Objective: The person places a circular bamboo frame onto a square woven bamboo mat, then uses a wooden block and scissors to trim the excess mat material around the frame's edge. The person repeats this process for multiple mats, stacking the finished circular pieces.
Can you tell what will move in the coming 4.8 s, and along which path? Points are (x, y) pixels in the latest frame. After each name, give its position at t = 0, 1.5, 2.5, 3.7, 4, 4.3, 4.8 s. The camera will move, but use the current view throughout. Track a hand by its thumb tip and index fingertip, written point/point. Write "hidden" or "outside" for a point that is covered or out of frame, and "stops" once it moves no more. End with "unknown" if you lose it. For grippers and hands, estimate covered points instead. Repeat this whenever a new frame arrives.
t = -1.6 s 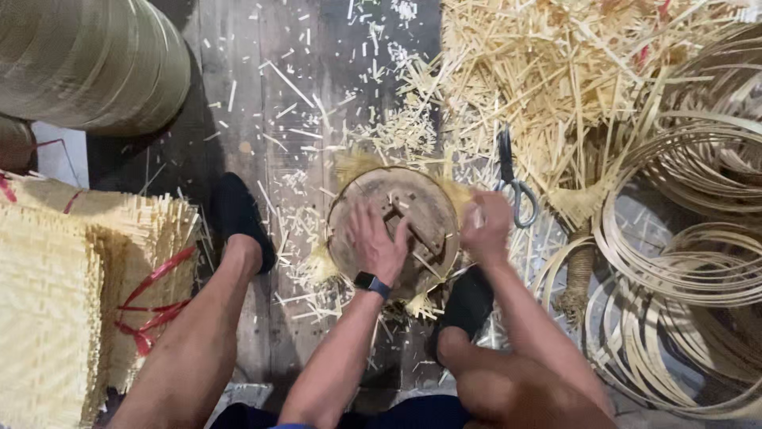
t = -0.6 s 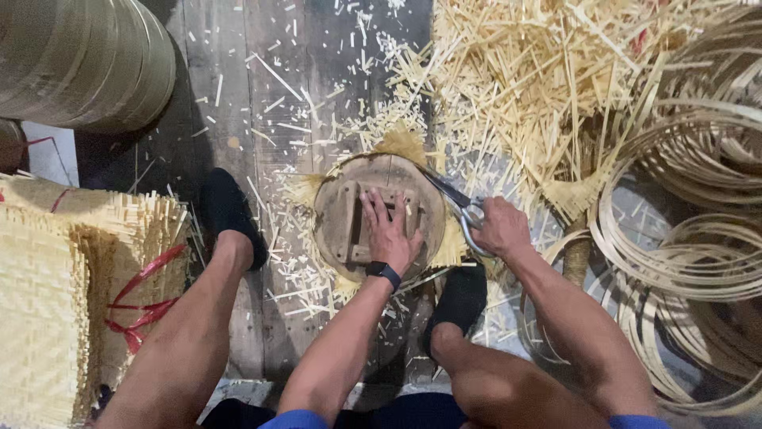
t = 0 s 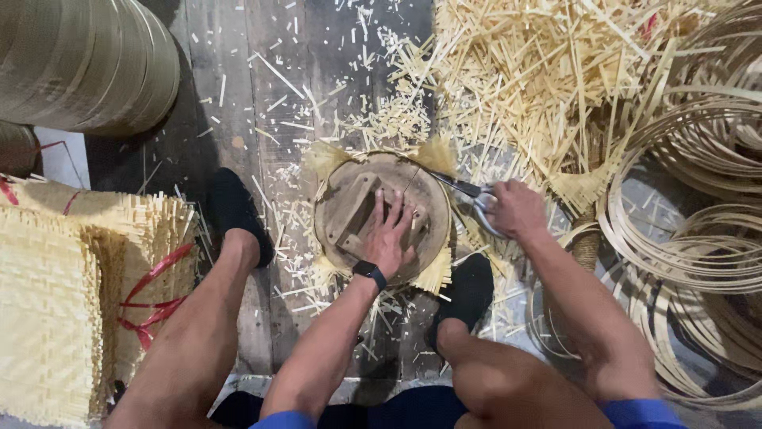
large metal scissors: (469, 192) (429, 175) (446, 182) (441, 181) (449, 187) (431, 179) (437, 183)
left hand: (410, 251)/(413, 205) (410, 258)/(390, 210) (418, 231)/(377, 190) (389, 270)/(405, 223) (397, 262)/(388, 225) (427, 249)/(400, 215) (411, 273)/(404, 228)
right hand: (477, 203)/(490, 190) (453, 186)/(467, 177) (466, 190)/(476, 186) (449, 190)/(467, 171) (460, 198)/(474, 187) (448, 191)/(465, 177) (456, 198)/(472, 180)

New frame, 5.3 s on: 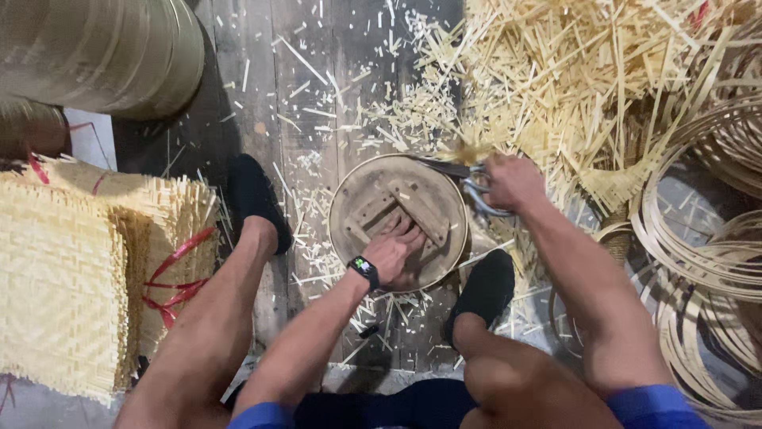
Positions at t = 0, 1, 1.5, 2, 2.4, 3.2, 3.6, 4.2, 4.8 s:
large metal scissors: (462, 174) (491, 175) (543, 152) stops
round wooden block: (398, 222) (401, 219) (416, 216) (414, 219) (401, 227) (408, 217) (372, 224) (451, 287) (404, 216)
round woven bamboo tray: (398, 222) (400, 224) (406, 231) (405, 230) (399, 228) (412, 202) (388, 188) (363, 166) outside
left hand: (408, 279)/(424, 232) (407, 280)/(428, 238) (417, 167)/(413, 158) (414, 164)/(409, 156) (340, 207)/(337, 206) (393, 263)/(387, 268) (368, 245)/(353, 243) (333, 224)/(332, 214) (303, 157)/(285, 118)
right hand: (480, 183)/(487, 176) (507, 190)/(520, 186) (471, 205)/(475, 201) (463, 203)/(467, 204) (464, 236)/(466, 236) (477, 225)/(480, 229) (408, 223)/(421, 187) (519, 249)/(497, 223) (482, 196)/(464, 181)

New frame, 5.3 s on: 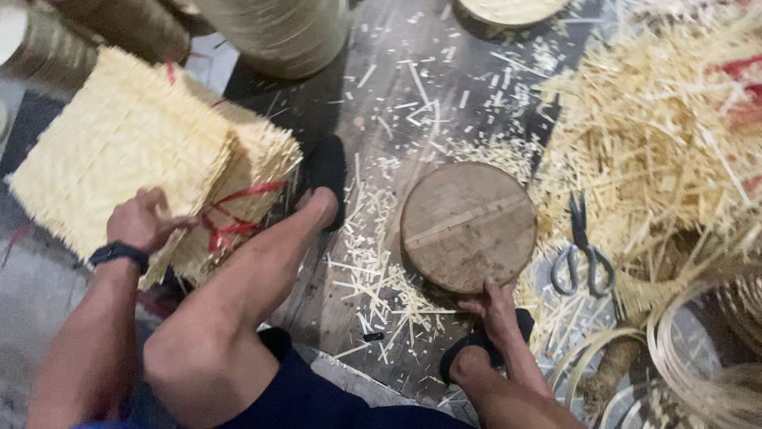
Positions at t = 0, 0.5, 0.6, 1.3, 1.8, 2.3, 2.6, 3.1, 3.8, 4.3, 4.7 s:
square woven bamboo mat: (121, 155) (146, 119) (229, 96) (489, 243) (491, 233) (503, 239) (488, 235) (480, 231) (479, 232) (479, 234) (488, 234)
circular bamboo frame: hidden hidden hidden hidden hidden hidden hidden outside outside (731, 321) (757, 329)
left hand: (187, 223)/(153, 210) (180, 166)/(174, 178) (250, 188)/(238, 190) (428, 234)/(415, 223) (421, 224)/(410, 221) (447, 247)/(441, 238) (426, 224)/(412, 217) (426, 221)/(411, 215) (426, 218)/(406, 211) (427, 220)/(412, 211) (437, 216)/(412, 191)
right hand: (491, 278)/(480, 272) (492, 293)/(477, 301) (499, 290)/(484, 302) (542, 278)/(545, 275) (481, 265)/(494, 236) (477, 269)/(491, 240) (488, 274)/(503, 244) outside outside (659, 373)/(663, 360) (728, 382)/(727, 377)

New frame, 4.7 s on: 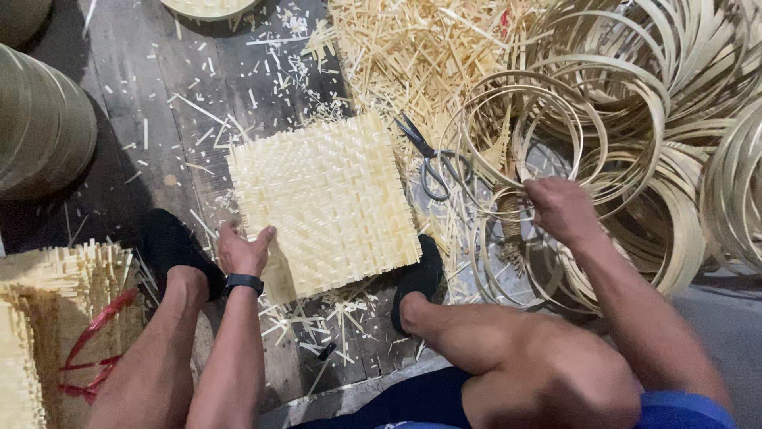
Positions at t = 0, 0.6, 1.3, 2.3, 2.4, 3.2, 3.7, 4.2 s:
circular bamboo frame: (522, 143) (387, 221) (352, 210) (312, 194) (313, 197) (305, 190) (308, 208) (310, 208)
left hand: (269, 227)/(231, 222) (246, 163)/(284, 188) (223, 200)/(235, 227) (194, 202)/(212, 217) (201, 204)/(218, 224) (204, 230)/(223, 244) (237, 238)/(228, 232) (249, 243)/(237, 240)
right hand: (527, 194)/(525, 191) (428, 87)/(416, 115) (406, 112)/(423, 145) (399, 143)/(387, 146) (398, 144)/(391, 163) (392, 152)/(388, 175) (372, 188)/(372, 174) (376, 190)/(378, 182)

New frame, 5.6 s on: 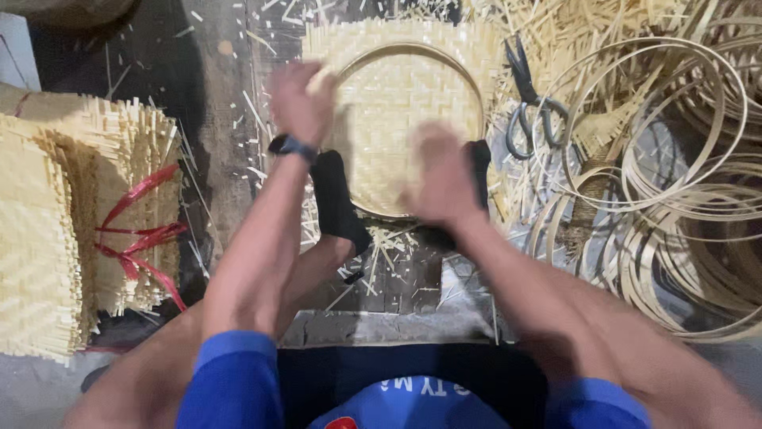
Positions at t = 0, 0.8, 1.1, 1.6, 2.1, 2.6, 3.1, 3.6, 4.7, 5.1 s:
large metal scissors: (529, 101) (529, 101) (529, 101) (529, 101) (529, 101) (529, 101) (529, 101) (529, 101) (527, 132) (506, 162)
square woven bamboo mat: (402, 122) (411, 158) (409, 158) (408, 159) (404, 157) (406, 161) (393, 134) (393, 131) (398, 135) (391, 141)
circular bamboo frame: (405, 129) (413, 146) (413, 147) (413, 155) (408, 152) (407, 163) (393, 135) (392, 133) (398, 135) (391, 141)
left hand: (335, 91)/(321, 79) (404, 55)/(400, 64) (407, 58)/(394, 76) (409, 63)/(391, 74) (337, 104)/(333, 126) (335, 119)/(326, 131) (310, 144)/(295, 142) (303, 121)/(320, 116) (440, 110)/(379, 83) (433, 168)/(415, 117)
right hand: (409, 183)/(425, 140) (429, 60)/(431, 54) (450, 48)/(453, 61) (473, 75)/(474, 91) (359, 69)/(384, 80) (377, 81)/(395, 70) (528, 184)/(541, 175) (495, 117)/(466, 116) (518, 166)/(531, 148) (495, 187)/(505, 187)

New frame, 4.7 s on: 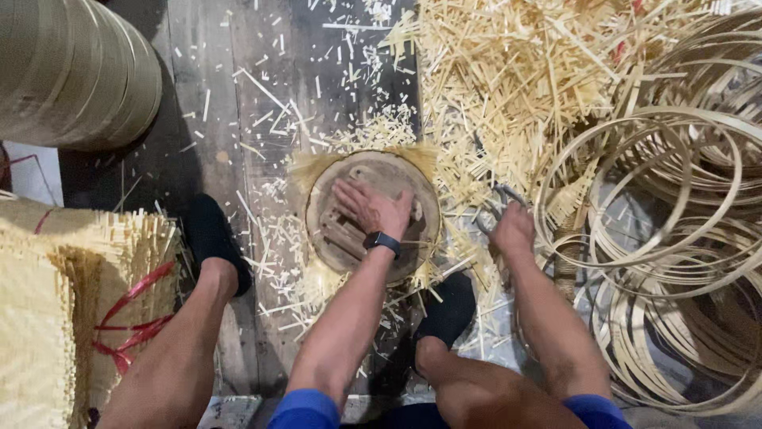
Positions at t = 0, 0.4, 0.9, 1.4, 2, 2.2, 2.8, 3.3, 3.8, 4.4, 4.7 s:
large metal scissors: (502, 198) (484, 231) (448, 203) (450, 204) (428, 193) (431, 197) (439, 198) (448, 203) (447, 202) (431, 198) (433, 203)
round wooden block: (373, 217) (365, 226) (363, 231) (363, 234) (364, 234) (358, 236) (359, 235) (361, 234) (363, 236) (359, 236) (357, 237)
square woven bamboo mat: (371, 219) (365, 226) (363, 231) (363, 234) (364, 234) (358, 236) (359, 235) (361, 234) (363, 236) (359, 236) (357, 237)
circular bamboo frame: (371, 219) (365, 226) (363, 231) (363, 234) (364, 234) (358, 236) (359, 235) (361, 234) (363, 236) (359, 236) (357, 237)
left hand: (409, 192)/(350, 175) (409, 247)/(385, 202) (401, 259)/(389, 210) (386, 275)/(395, 227) (368, 282)/(398, 245) (371, 280)/(392, 242) (404, 257)/(375, 223) (399, 273)/(380, 227) (385, 288)/(383, 241) (401, 242)/(357, 210) (399, 254)/(362, 212)
right hand: (500, 230)/(510, 211) (475, 256)/(487, 254) (456, 224)/(465, 210) (454, 216)/(470, 206) (448, 210)/(462, 186) (446, 210)/(457, 192) (450, 213)/(465, 205) (456, 209)/(469, 204) (457, 211)/(469, 203) (435, 211)/(459, 205) (448, 216)/(468, 214)

